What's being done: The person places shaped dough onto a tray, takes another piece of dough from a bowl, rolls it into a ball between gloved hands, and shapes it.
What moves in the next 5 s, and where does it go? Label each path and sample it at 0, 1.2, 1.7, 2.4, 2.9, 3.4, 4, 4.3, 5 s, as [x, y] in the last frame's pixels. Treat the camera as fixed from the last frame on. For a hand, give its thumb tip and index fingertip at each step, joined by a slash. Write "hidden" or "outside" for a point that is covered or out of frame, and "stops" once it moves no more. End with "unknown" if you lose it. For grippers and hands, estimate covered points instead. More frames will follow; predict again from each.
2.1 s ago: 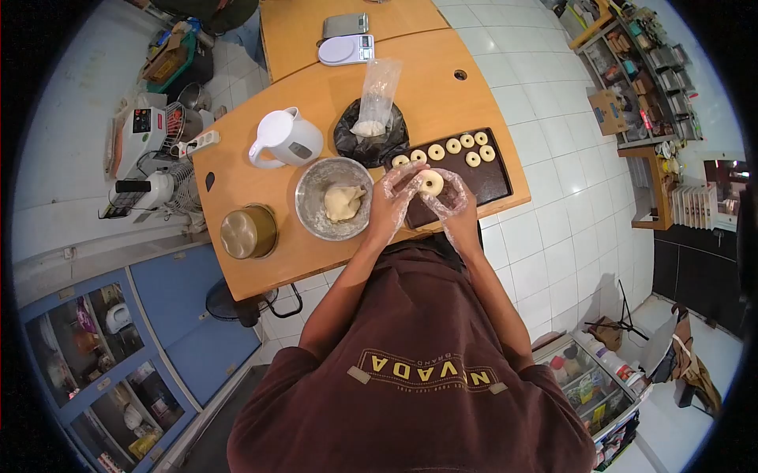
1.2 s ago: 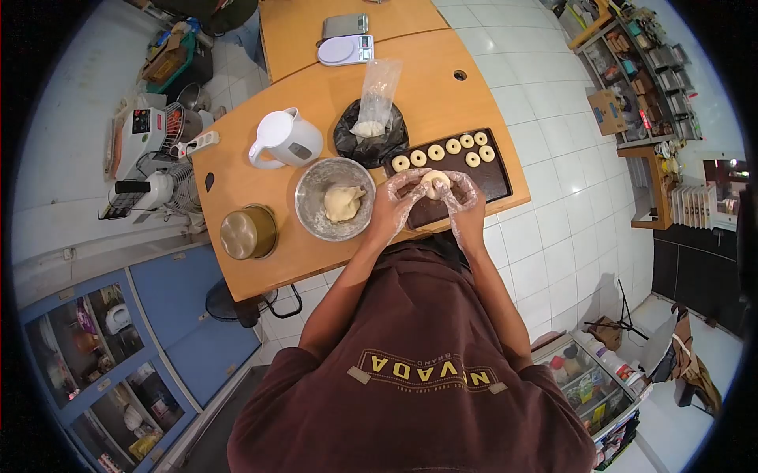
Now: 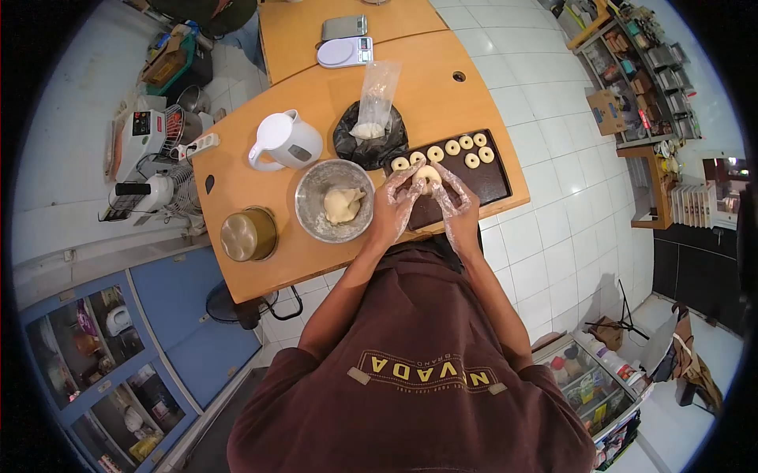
left hand: [423, 186]/[419, 162] [422, 182]/[415, 157] [422, 184]/[415, 156] [416, 182]/[412, 160] [410, 175]/[410, 155] [404, 176]/[410, 162] [416, 178]/[409, 151] [410, 178]/[406, 157] [424, 184]/[420, 157]

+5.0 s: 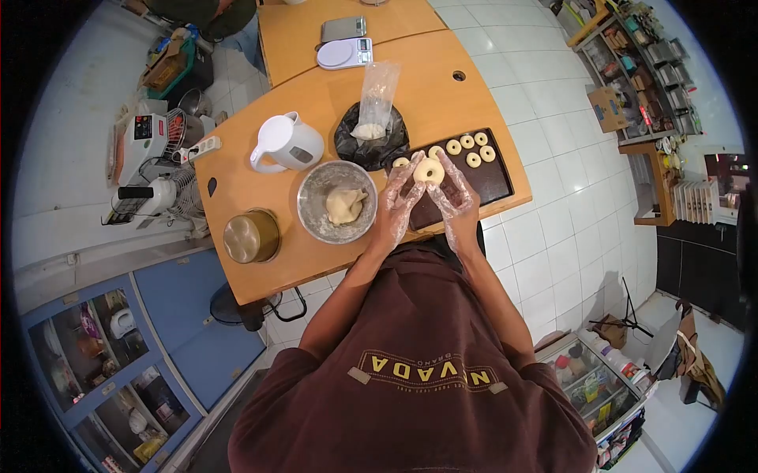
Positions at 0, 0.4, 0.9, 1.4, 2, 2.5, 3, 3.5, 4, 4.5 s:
left hand: [425, 184]/[420, 157] [412, 180]/[407, 158] [412, 180]/[413, 160] [409, 183]/[412, 168] stops
right hand: [428, 184]/[440, 154] [428, 187]/[436, 160] [438, 181]/[438, 161] [441, 179]/[438, 163] [441, 181]/[438, 170] [434, 185]/[428, 176] stops

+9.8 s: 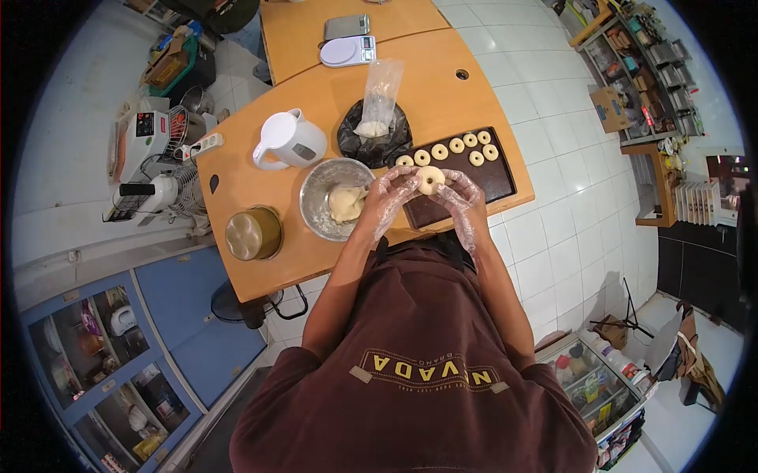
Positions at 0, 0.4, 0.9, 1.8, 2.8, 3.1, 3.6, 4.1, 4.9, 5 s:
left hand: [413, 178]/[417, 170] [412, 177]/[418, 170] [413, 179]/[417, 172] [412, 176]/[420, 168] [416, 181]/[422, 172] [413, 176]/[416, 166] [416, 181]/[420, 169] [416, 179]/[421, 170] [423, 184]/[426, 169] [428, 186]/[428, 166]

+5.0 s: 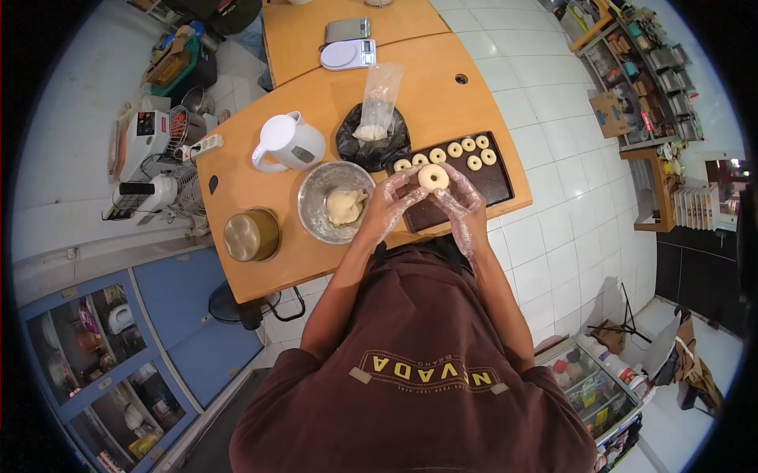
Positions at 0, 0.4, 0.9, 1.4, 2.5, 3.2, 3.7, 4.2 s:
dough ring: [434, 177] [434, 187] [453, 190] [459, 173] stops
left hand: [423, 190]/[424, 170] [427, 194]/[431, 174] [447, 193]/[451, 184] [453, 177]/[456, 169] [452, 191]/[447, 179] [461, 179]/[453, 165] [450, 203]/[441, 190] [395, 235]/[390, 224]
right hand: [439, 188]/[440, 167] [441, 194]/[439, 181] [461, 195]/[460, 189] [464, 176]/[462, 172] [478, 201]/[477, 197] [471, 171]/[469, 167] [478, 198]/[474, 193] [462, 207]/[454, 203]

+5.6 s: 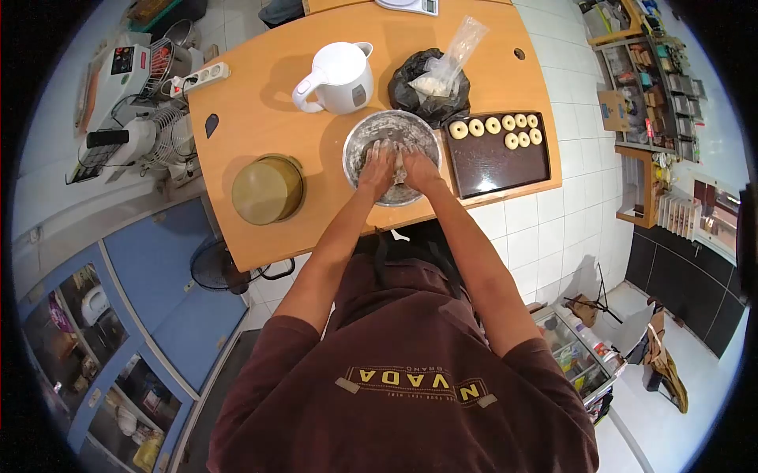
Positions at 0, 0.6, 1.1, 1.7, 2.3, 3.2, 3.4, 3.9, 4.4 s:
small piece of dough: hidden hidden hidden hidden hidden [428, 170] [423, 159] [410, 186] hidden
left hand: [388, 176]/[392, 145] [390, 170]/[393, 146] [390, 174]/[392, 150] [389, 171]/[392, 151] [391, 170]/[393, 150] [394, 173]/[394, 145] [393, 149]/[398, 144] [414, 165]/[420, 169] [426, 156]/[431, 138]
right hand: [406, 176]/[403, 155] [400, 159]/[402, 158] [396, 173]/[407, 168] [403, 185]/[409, 174] [409, 194]/[414, 186] [413, 182]/[413, 160] [426, 180]/[429, 154] [411, 217]/[413, 191] [428, 165]/[448, 127]

